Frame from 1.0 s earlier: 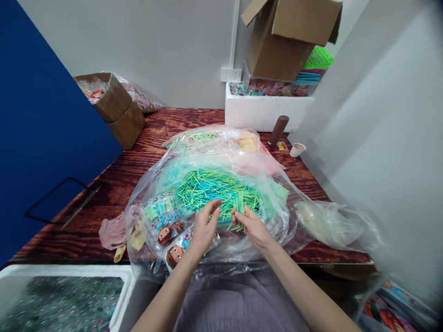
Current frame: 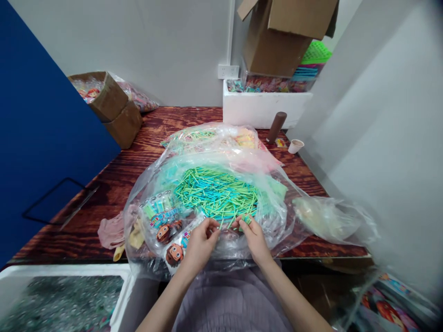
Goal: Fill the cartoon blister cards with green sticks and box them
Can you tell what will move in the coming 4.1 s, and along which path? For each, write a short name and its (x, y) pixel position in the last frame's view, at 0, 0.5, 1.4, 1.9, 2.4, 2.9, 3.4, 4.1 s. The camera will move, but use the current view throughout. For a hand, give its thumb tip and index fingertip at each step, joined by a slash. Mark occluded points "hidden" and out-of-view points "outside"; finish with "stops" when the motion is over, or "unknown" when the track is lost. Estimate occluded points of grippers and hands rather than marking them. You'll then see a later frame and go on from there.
bunch of green sticks: (246, 220) (241, 224) (240, 231) stops
clear cartoon blister card: (186, 241) (186, 241) (197, 237) (190, 234) (179, 236) (179, 250) (195, 245) (198, 257)
left hand: (219, 231)/(220, 229) (240, 232)/(243, 213) (202, 232)/(200, 217) (197, 232)/(201, 232) (190, 224)/(195, 220) (181, 219)/(181, 232) (194, 230)/(194, 235) (201, 233)/(201, 248)
right hand: (240, 220)/(238, 222) (235, 228)/(231, 225) (233, 230)/(227, 231) (231, 231)/(224, 231) (232, 232)/(225, 232) (231, 233)/(224, 233) (230, 233)/(224, 234) (231, 231)/(228, 230)

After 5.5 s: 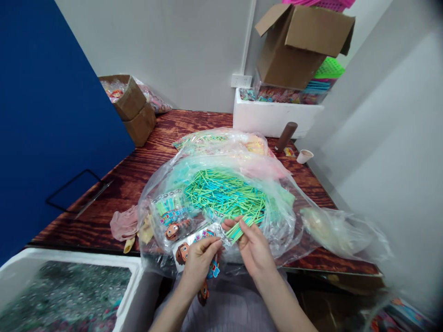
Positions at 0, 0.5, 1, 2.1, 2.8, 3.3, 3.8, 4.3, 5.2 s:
bunch of green sticks: (239, 229) (233, 237) (225, 247) (174, 214) (169, 207) (166, 202) stops
clear cartoon blister card: (213, 267) (220, 262) (222, 257) (176, 224) (175, 213) (170, 212) stops
bunch of blue sticks: hidden hidden hidden hidden hidden hidden (213, 180) (233, 194) (235, 226)
left hand: (222, 242)/(224, 245) (223, 242)/(226, 241) (223, 239)/(224, 237) (169, 198)/(167, 199) (176, 205)/(173, 198) (180, 214)/(182, 211) (184, 217)/(185, 213) (201, 216)/(204, 213) (233, 218)/(239, 211)
right hand: (241, 220)/(239, 220) (233, 228)/(230, 228) (232, 235)/(226, 240) (233, 242)/(229, 247) (235, 202)/(231, 205) (208, 186)/(206, 185) (212, 188)/(210, 186) (232, 195)/(232, 200) (228, 229)/(231, 232)

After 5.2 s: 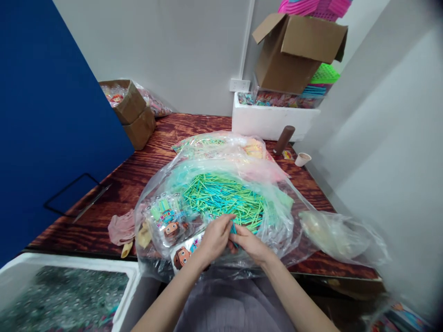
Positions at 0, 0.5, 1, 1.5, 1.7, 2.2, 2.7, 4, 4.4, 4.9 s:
bunch of blue sticks: (233, 230) (246, 230) (249, 238) (248, 243) (248, 243) (247, 244) (249, 240) (239, 223) (248, 222) (244, 233)
clear cartoon blister card: (196, 245) (196, 245) (212, 237) (211, 237) (211, 236) (206, 240) (207, 241) (202, 251) stops
left hand: (231, 222)/(237, 215) (210, 239)/(203, 225) (208, 228)/(206, 217) (206, 225)/(207, 229) (206, 227)/(206, 230) (201, 226)/(198, 227) (202, 225)/(200, 226) (206, 232)/(204, 239) stops
right hand: (226, 233)/(229, 236) (241, 232)/(240, 234) (244, 239)/(240, 241) (242, 241)/(238, 243) (242, 242)/(237, 243) (241, 242)/(236, 244) (244, 238)/(241, 239) (244, 228)/(242, 226) (242, 223)/(247, 226) (240, 225)/(239, 224)

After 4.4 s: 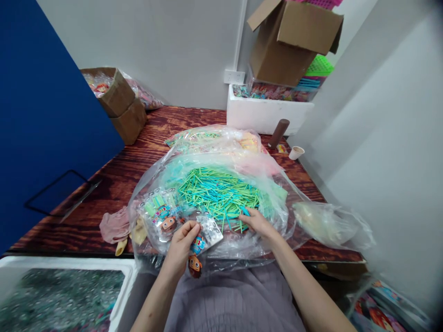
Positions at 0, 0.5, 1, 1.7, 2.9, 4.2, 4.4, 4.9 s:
bunch of blue sticks: (244, 215) (240, 225) (244, 228) (239, 231) (240, 232) (239, 211) (237, 218) (220, 242)
clear cartoon blister card: (199, 244) (199, 244) (202, 244) (203, 243) (201, 254) (214, 254) (212, 254) (215, 250)
left hand: (200, 226)/(199, 233) (201, 226)/(199, 232) (204, 227)/(201, 230) (203, 227)/(203, 232) (206, 233)/(205, 236) (221, 233)/(222, 243) (220, 233)/(222, 241) (218, 234)/(222, 233)
right hand: (238, 215)/(243, 219) (236, 218)/(235, 217) (238, 229)/(234, 230) (236, 232)/(230, 233) (236, 233)/(231, 233) (241, 205)/(239, 206) (235, 214)/(230, 217) (226, 228)/(223, 233)

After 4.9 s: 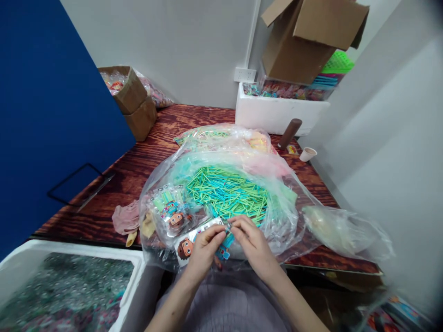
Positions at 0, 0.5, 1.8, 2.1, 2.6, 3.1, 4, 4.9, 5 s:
bunch of blue sticks: (228, 241) (222, 250) (168, 200) stops
clear cartoon blister card: (224, 249) (219, 260) (175, 206) stops
bunch of green sticks: hidden hidden hidden (254, 196) (253, 196) (246, 226) (250, 234) stops
clear cartoon blister card: (197, 236) (197, 236) (197, 236) (197, 236) (197, 236) (197, 236) (197, 236) (212, 232) (210, 232)
left hand: (226, 233)/(229, 232) (225, 238)/(226, 235) (177, 205)/(171, 195) (191, 209)/(189, 200) (223, 223)/(225, 214) (248, 232)/(250, 209) (217, 231)/(215, 217) (209, 217)/(213, 212) (209, 216)/(212, 212)
right hand: (235, 228)/(232, 233) (229, 233)/(223, 234) (256, 196)/(252, 196) (254, 193)/(252, 199) (251, 201)/(246, 200) (244, 229)/(238, 227) (246, 233)/(241, 235) (243, 235)/(237, 234) (243, 235)/(237, 234)

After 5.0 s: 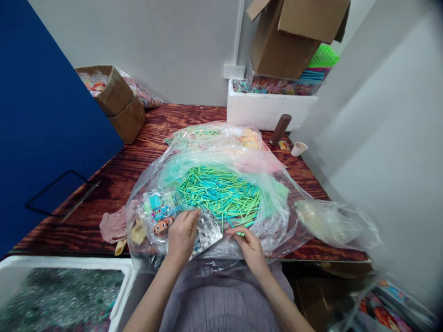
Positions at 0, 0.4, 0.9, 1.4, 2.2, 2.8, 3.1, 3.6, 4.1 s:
bunch of green sticks: (240, 234) (242, 235) (241, 237) (242, 240) (243, 237) (243, 235) (246, 227) (243, 219) (253, 201)
clear cartoon blister card: (198, 235) (198, 235) (186, 245) (198, 239) (194, 238) (191, 238) (191, 239) (196, 238) (195, 240)
left hand: (200, 218)/(204, 213) (198, 216)/(203, 212) (190, 221)/(190, 218) (195, 224)/(193, 225) (198, 224)/(199, 227) (195, 224)/(197, 226) (194, 224)/(196, 227) (199, 225)/(199, 227) (199, 227)/(201, 229)
right hand: (235, 234)/(230, 234) (236, 235)/(230, 236) (237, 238)/(231, 238) (237, 241)/(231, 240) (237, 237)/(231, 237) (237, 236)/(231, 236) (244, 225)/(240, 225) (246, 221)/(246, 227) (254, 202)/(253, 206)

